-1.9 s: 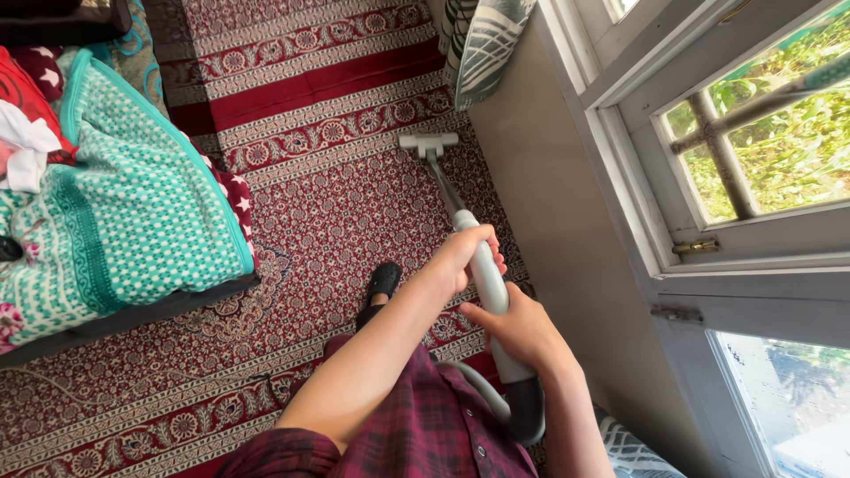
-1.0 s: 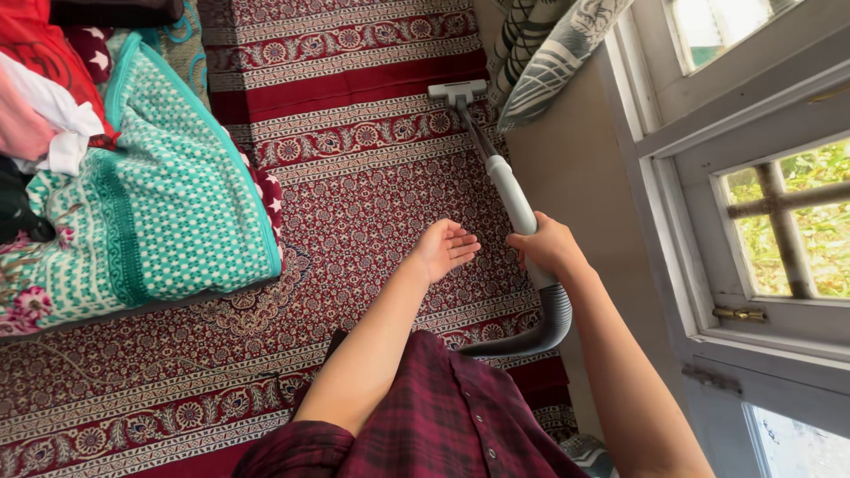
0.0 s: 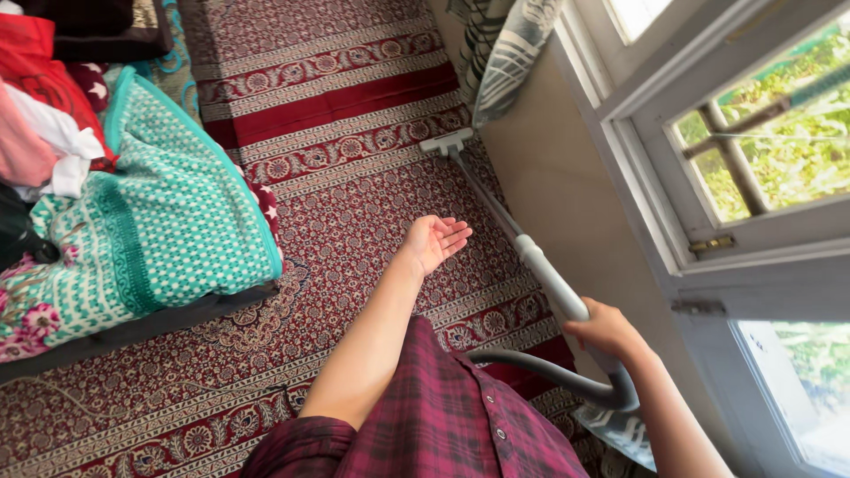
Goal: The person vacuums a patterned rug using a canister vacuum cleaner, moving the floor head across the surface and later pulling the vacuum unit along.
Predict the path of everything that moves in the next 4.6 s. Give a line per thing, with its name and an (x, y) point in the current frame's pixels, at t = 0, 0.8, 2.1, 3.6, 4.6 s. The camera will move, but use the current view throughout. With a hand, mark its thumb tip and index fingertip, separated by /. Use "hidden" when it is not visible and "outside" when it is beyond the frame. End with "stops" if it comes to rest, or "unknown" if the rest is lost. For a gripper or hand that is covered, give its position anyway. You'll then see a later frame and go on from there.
grey vacuum wand with white floor head and hose: (523, 244) (509, 265) (530, 336) (525, 285) (470, 261)
left hand: (443, 227)/(454, 220) (456, 227)/(463, 225) (546, 349)/(549, 364) (473, 273)/(473, 277) (431, 305)/(434, 312)
right hand: (568, 327)/(571, 311) (542, 359)/(550, 346) (581, 470)/(588, 448) (581, 387)/(580, 362) (496, 340)/(504, 319)

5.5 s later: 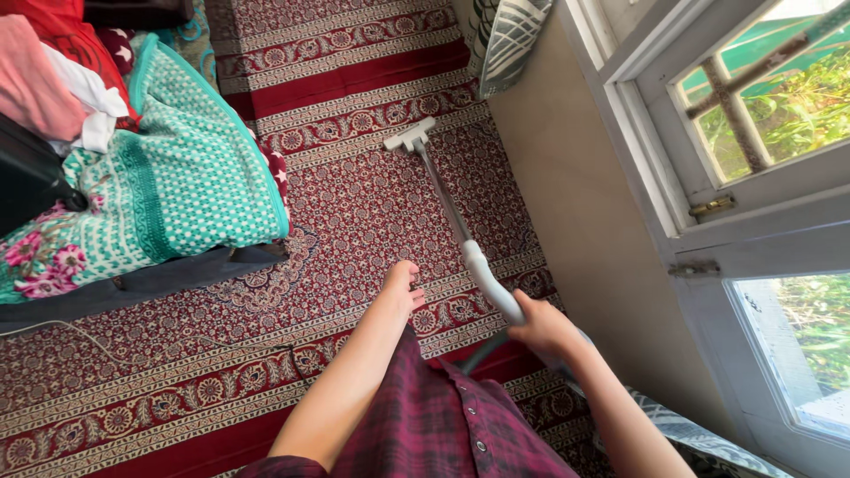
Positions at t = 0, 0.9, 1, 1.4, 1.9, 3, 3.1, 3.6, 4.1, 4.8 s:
grey vacuum wand with white floor head and hose: (469, 247) (469, 304) (459, 308) (413, 234) (340, 220) (317, 207) (318, 208) (324, 284) (309, 318) (309, 232)
left hand: (416, 267)/(415, 269) (423, 283)/(432, 290) (425, 286)/(432, 290) (372, 294)/(377, 297) (236, 299)/(244, 301) (199, 337)/(211, 338) (199, 344)/(212, 344) (229, 339)/(240, 338) (238, 315)/(249, 314) (194, 307)/(205, 306)
right hand: (511, 330)/(515, 305) (521, 420)/(518, 381) (506, 421)/(513, 369) (443, 313)/(450, 289) (348, 302)/(365, 282) (333, 281)/(348, 259) (332, 278)/(346, 256) (343, 373)/(358, 352) (328, 426)/(342, 395) (334, 311)/(345, 293)

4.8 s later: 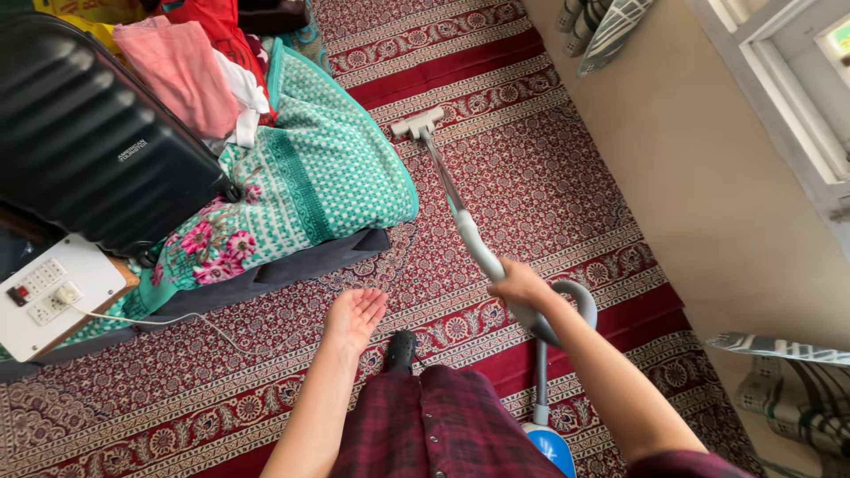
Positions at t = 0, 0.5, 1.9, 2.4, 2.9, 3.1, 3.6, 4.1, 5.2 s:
grey vacuum wand with white floor head and hose: (461, 216) (436, 194) (427, 193) (427, 242) (443, 328) (447, 356) (451, 377) (446, 345) (452, 286)
left hand: (359, 292)/(367, 292) (358, 297)/(367, 297) (386, 304)/(387, 309) (404, 293)/(408, 297) (451, 339)/(458, 346) (479, 371)/(480, 371) (482, 393)/(482, 393) (476, 365)/(478, 366) (423, 363)/(425, 377)
right hand: (493, 289)/(496, 273) (453, 265)/(458, 250) (459, 254)/(466, 235) (452, 321)/(466, 296) (470, 416)/(482, 388) (479, 445)/(491, 408) (482, 475)/(499, 439) (470, 436)/(486, 402) (477, 351)/(493, 333)

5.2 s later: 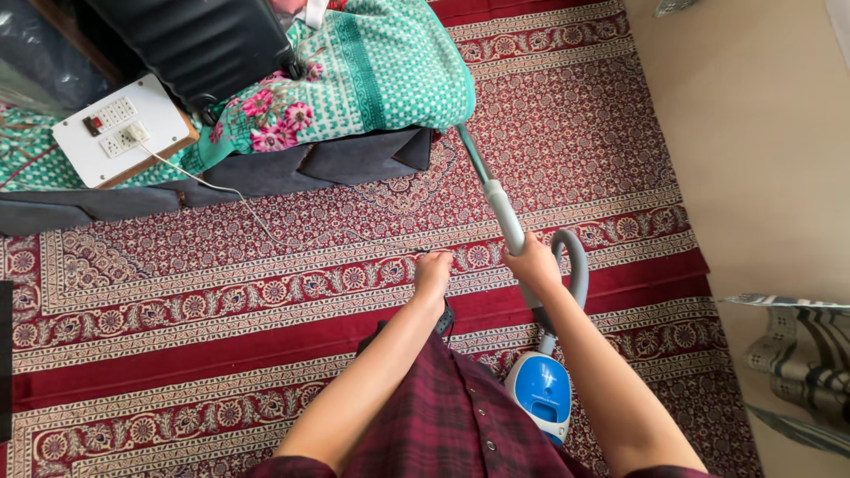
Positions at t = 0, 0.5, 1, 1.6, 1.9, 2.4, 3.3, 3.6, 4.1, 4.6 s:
grey vacuum wand with white floor head and hose: (493, 189) (488, 235) (488, 162) (505, 152) (499, 206) (502, 195) (516, 169) (523, 224) (517, 183) (550, 125)
left hand: (448, 257)/(448, 270) (460, 288)/(462, 295) (461, 237)/(462, 240) (478, 194)/(483, 206) (517, 214)/(517, 222) (521, 215)/(518, 219) (454, 203)/(461, 209) (463, 216)/(471, 221) (445, 218)/(452, 222) (426, 211)/(434, 214)
right hand: (504, 255)/(523, 243) (500, 311)/(518, 290) (495, 220)/(517, 225) (513, 212)/(537, 222) (509, 269)/(532, 281) (507, 258)/(528, 260) (524, 230)/(548, 231) (538, 298)/(558, 304) (520, 243)/(540, 249) (562, 177)/(583, 184)

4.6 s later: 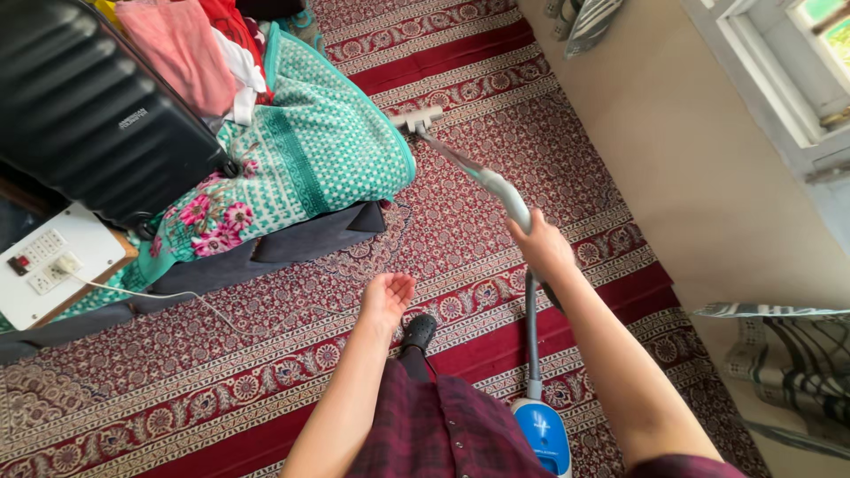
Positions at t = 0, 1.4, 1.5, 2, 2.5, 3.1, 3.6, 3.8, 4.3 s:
grey vacuum wand with white floor head and hose: (486, 177) (486, 151) (506, 167) (553, 256) (540, 183) (559, 160) (592, 245) (582, 238) (560, 140)
left hand: (390, 275)/(399, 276) (393, 245)/(401, 246) (417, 245)/(425, 247) (564, 264)/(569, 277) (509, 249)/(508, 253) (501, 232)/(506, 234) (530, 253)/(538, 257) (527, 252)/(534, 256) (511, 196)/(518, 197)
right hand: (509, 223)/(531, 223) (505, 200)/(529, 201) (528, 220)/(554, 219) (606, 342)/(634, 339) (563, 235)/(584, 232) (586, 207)/(607, 204) (637, 319)/(663, 319) (612, 306)/(633, 308) (583, 188)/(604, 186)

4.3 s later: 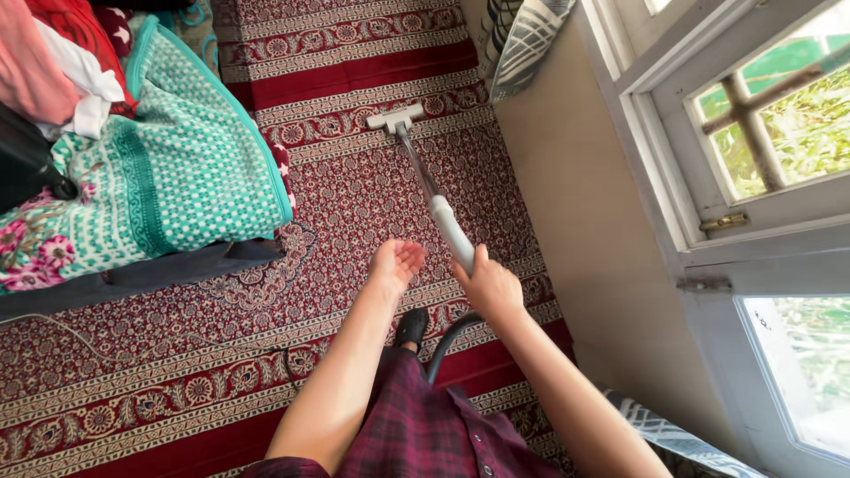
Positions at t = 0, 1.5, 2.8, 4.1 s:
grey vacuum wand with white floor head and hose: (438, 204) (508, 274) (575, 319) (577, 250)
left hand: (401, 244)/(411, 245) (492, 280)/(498, 278) (501, 282)/(504, 282) (450, 279)/(456, 279)
right hand: (453, 264)/(481, 261) (536, 355)/(559, 354) (618, 416)/(644, 415) (600, 313)/(620, 315)

